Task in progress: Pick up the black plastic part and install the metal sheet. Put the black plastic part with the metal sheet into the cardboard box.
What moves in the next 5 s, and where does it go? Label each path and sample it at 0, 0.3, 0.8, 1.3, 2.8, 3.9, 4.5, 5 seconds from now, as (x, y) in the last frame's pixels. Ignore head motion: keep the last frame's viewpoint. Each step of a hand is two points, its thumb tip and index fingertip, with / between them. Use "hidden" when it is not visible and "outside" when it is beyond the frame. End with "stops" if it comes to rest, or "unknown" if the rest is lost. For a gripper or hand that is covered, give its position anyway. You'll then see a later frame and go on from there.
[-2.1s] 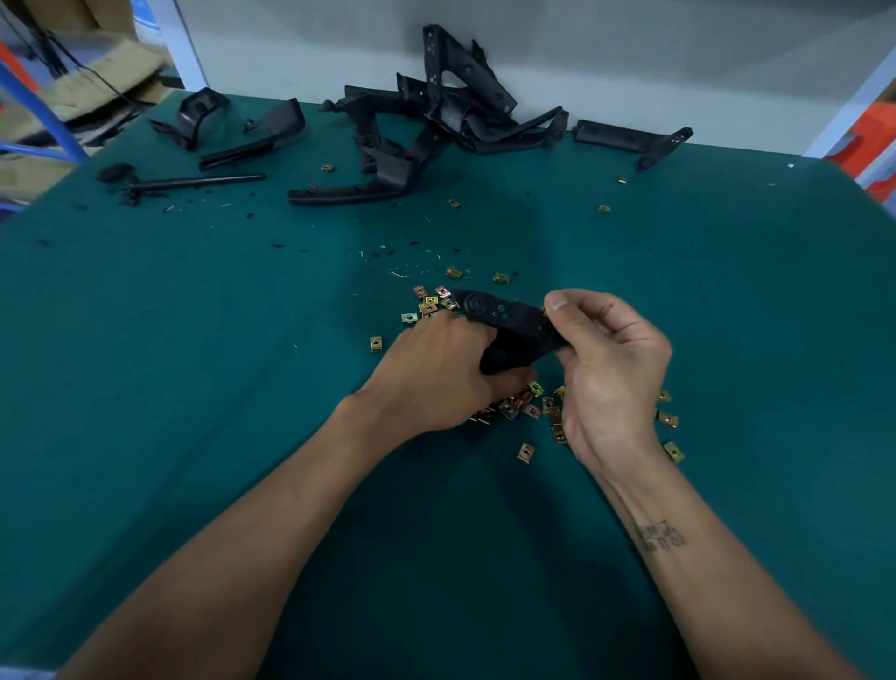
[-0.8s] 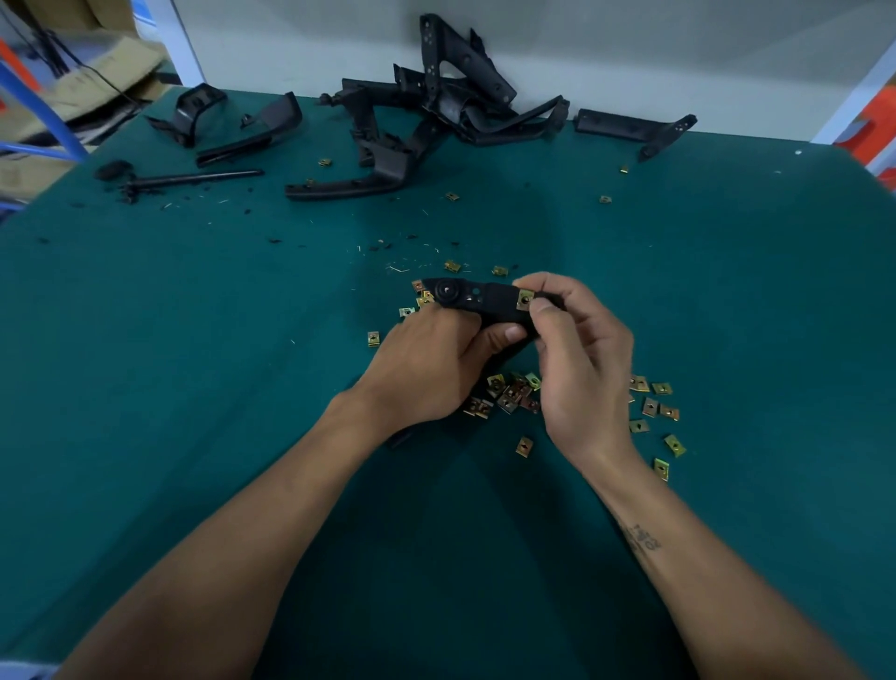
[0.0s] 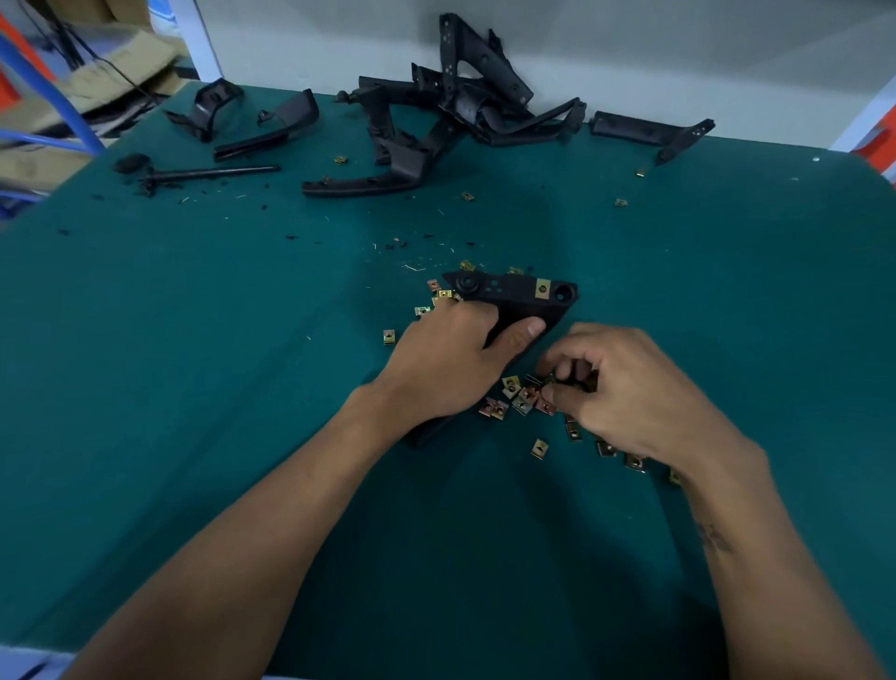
black angled plastic part: (512, 311) (515, 311) (529, 323) (545, 339) (536, 336) (525, 312) (854, 317) outside
small brass metal clip: (543, 289) (543, 290) (561, 309) hidden hidden (549, 293) outside hidden
small brass metal clip: hidden hidden hidden hidden (540, 307) (502, 287) (824, 234) hidden
left hand: (534, 318)/(472, 356) (534, 319)/(471, 356) (546, 338)/(488, 361) (567, 361)/(516, 358) (566, 353)/(527, 352) (541, 317)/(489, 355) (789, 384)/(847, 375) outside
right hand: (542, 387)/(536, 375) (545, 386)/(545, 378) (627, 280)/(636, 272) (545, 297)/(555, 287) (547, 305)/(544, 299) (602, 286)/(583, 245) (792, 420)/(778, 385) outside

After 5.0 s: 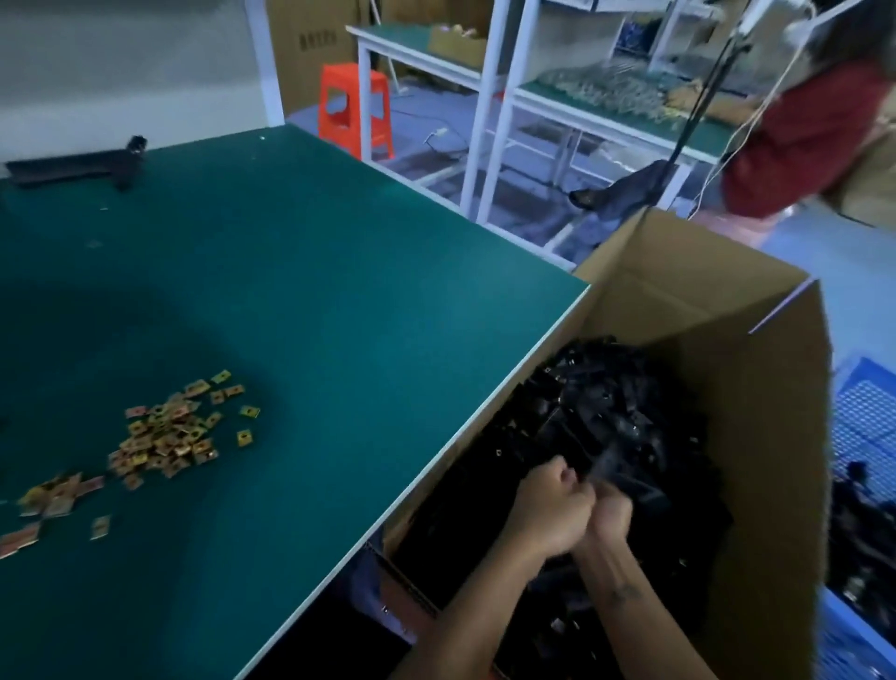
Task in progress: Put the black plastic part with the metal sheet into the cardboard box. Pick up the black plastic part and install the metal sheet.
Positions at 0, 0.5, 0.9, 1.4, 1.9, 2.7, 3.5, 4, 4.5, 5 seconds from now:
black angled plastic part: (77, 167) (77, 167) (77, 167) (75, 164) (44, 175) (47, 189) outside outside outside outside
left hand: (588, 490)/(592, 489) (270, 361)/(289, 356) outside outside/(2, 403) outside/(11, 398) outside/(29, 397) outside/(52, 465) outside outside outside
right hand: (588, 485)/(571, 479) (528, 324)/(523, 318) (170, 297)/(144, 298) (118, 162)/(105, 150) (93, 167)/(82, 159) (54, 161)/(67, 161) outside (80, 424)/(73, 412) (147, 416)/(93, 416) (126, 417)/(137, 401)

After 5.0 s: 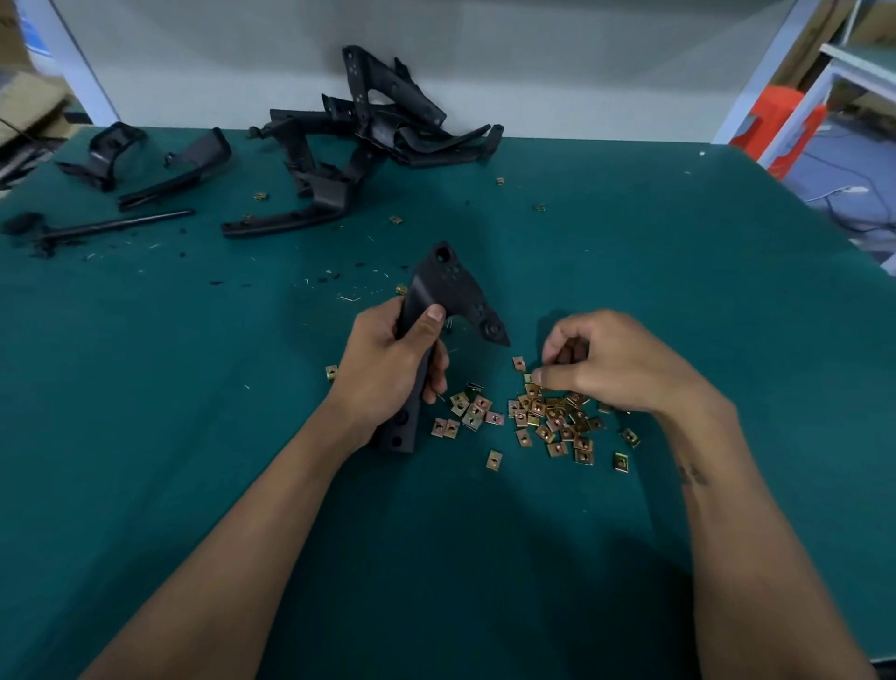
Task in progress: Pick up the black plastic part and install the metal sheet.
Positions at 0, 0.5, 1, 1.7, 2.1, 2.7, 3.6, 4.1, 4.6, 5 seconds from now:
black angled plastic part: (428, 315) (428, 314) (425, 314) (421, 302) stops
left hand: (437, 308)/(434, 341) (438, 309)/(435, 338) (436, 307)/(431, 338) (432, 293)/(435, 323) (432, 295)/(433, 327) (431, 295)/(431, 327) (439, 296)/(443, 319) stops
right hand: (530, 374)/(543, 366) (503, 351)/(511, 352) (516, 339)/(511, 347) (495, 388)/(478, 371) (477, 381)/(479, 363) (490, 373)/(487, 369) (500, 295)/(497, 275) (507, 288)/(508, 277) (499, 287)/(499, 284) (497, 293)/(506, 282)

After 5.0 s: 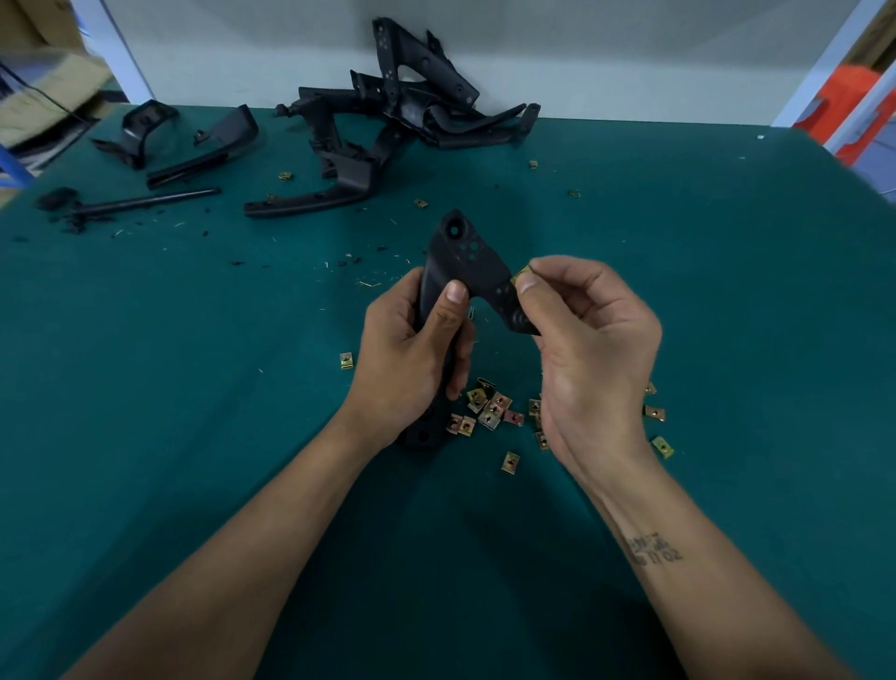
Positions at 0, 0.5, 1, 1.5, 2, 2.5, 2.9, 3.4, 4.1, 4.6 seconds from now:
black angled plastic part: (442, 285) (441, 286) (435, 287) (431, 288) (432, 289) (430, 290) (394, 268) (407, 271) (410, 274) (431, 282)
small brass metal clip: (519, 276) (513, 271) (505, 273) (498, 275) (492, 283) (486, 288) (451, 248) (468, 260) (472, 265) (494, 281)
small brass metal clip: hidden hidden hidden hidden hidden hidden hidden (563, 372) (566, 355) (576, 323)
left hand: (458, 280)/(456, 310) (456, 276)/(472, 303) (449, 275)/(463, 305) (443, 280)/(454, 313) (446, 280)/(453, 314) (444, 281)/(452, 318) (406, 257)/(413, 297) (419, 265)/(425, 299) (422, 269)/(428, 300) (442, 279)/(444, 310)
right hand: (522, 282)/(532, 270) (522, 305)/(527, 267) (486, 308)/(514, 275) (478, 304)/(505, 273) (477, 304)/(504, 277) (472, 318)/(495, 287) (528, 366)/(527, 368) (578, 380)/(561, 355) (562, 369)/(563, 362) (574, 330)/(560, 321)

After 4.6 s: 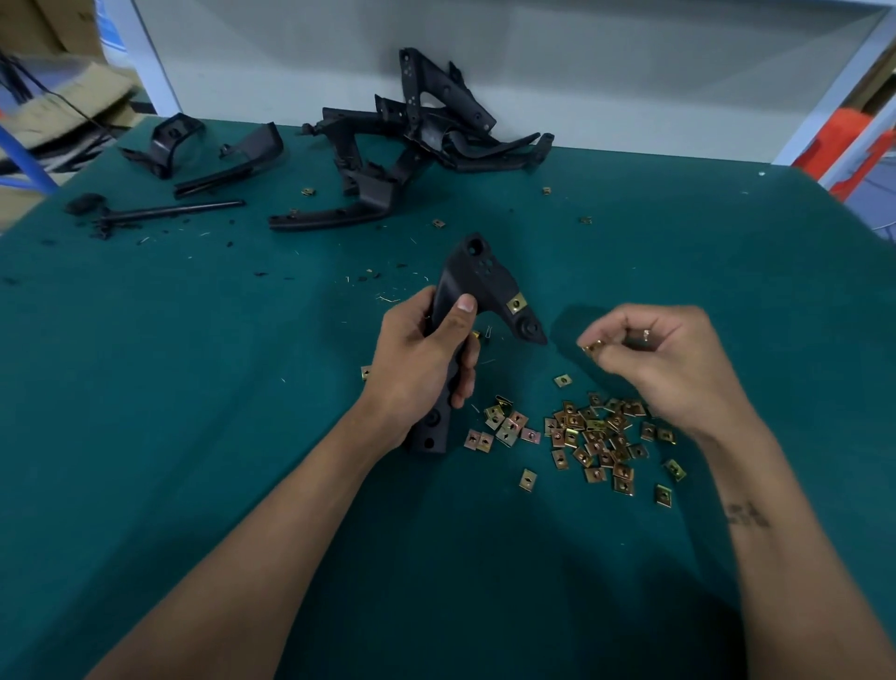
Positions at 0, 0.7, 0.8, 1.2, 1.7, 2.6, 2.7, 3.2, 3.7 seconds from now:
black angled plastic part: (455, 301) (499, 324) (498, 323) (499, 325) (495, 322) (493, 322) (492, 322) (477, 311) (422, 301)
small brass metal clip: (517, 303) (561, 355) (561, 354) (560, 356) (554, 354) (556, 352) (555, 350) (537, 323) (418, 222)
small brass metal clip: (594, 346) (569, 294) (565, 294) (564, 301) (556, 295) (540, 302) (535, 301) (510, 277) (370, 216)
left hand: (467, 299)/(466, 329) (514, 331)/(515, 350) (514, 330)/(513, 351) (516, 330)/(509, 350) (509, 328)/(504, 350) (514, 327)/(508, 349) (512, 328)/(506, 350) (492, 305)/(496, 342) (388, 260)/(444, 269)
right hand: (591, 353)/(578, 344) (569, 311)/(578, 288) (566, 308)/(573, 289) (558, 303)/(567, 295) (557, 299)/(566, 290) (513, 328)/(550, 286) (512, 327)/(546, 289) (495, 347)/(531, 266) (434, 386)/(436, 365)

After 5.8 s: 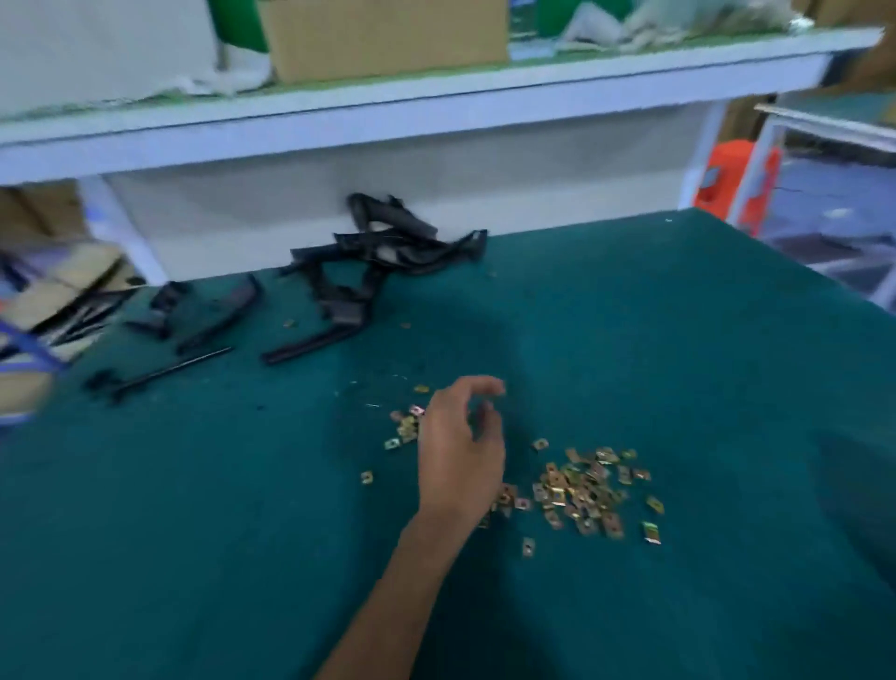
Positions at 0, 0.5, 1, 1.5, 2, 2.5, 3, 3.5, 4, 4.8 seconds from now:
black angled plastic part: (330, 328) (330, 328) (322, 326) (406, 312) (482, 379) (448, 411) (475, 424) (464, 408) (467, 409) (486, 417)
small brass metal clip: (540, 444) (540, 444) (540, 444) (540, 444) (540, 444) (540, 444) (535, 419) (530, 392) (525, 365) (516, 371)
left hand: (482, 405)/(505, 392) (470, 399)/(462, 431) (451, 429)/(444, 445) (453, 394)/(462, 420) (414, 368)/(447, 372) (449, 395)/(391, 351) (477, 415)/(460, 387) (461, 404)/(463, 436) (463, 405)/(462, 438) (485, 415)/(476, 445)

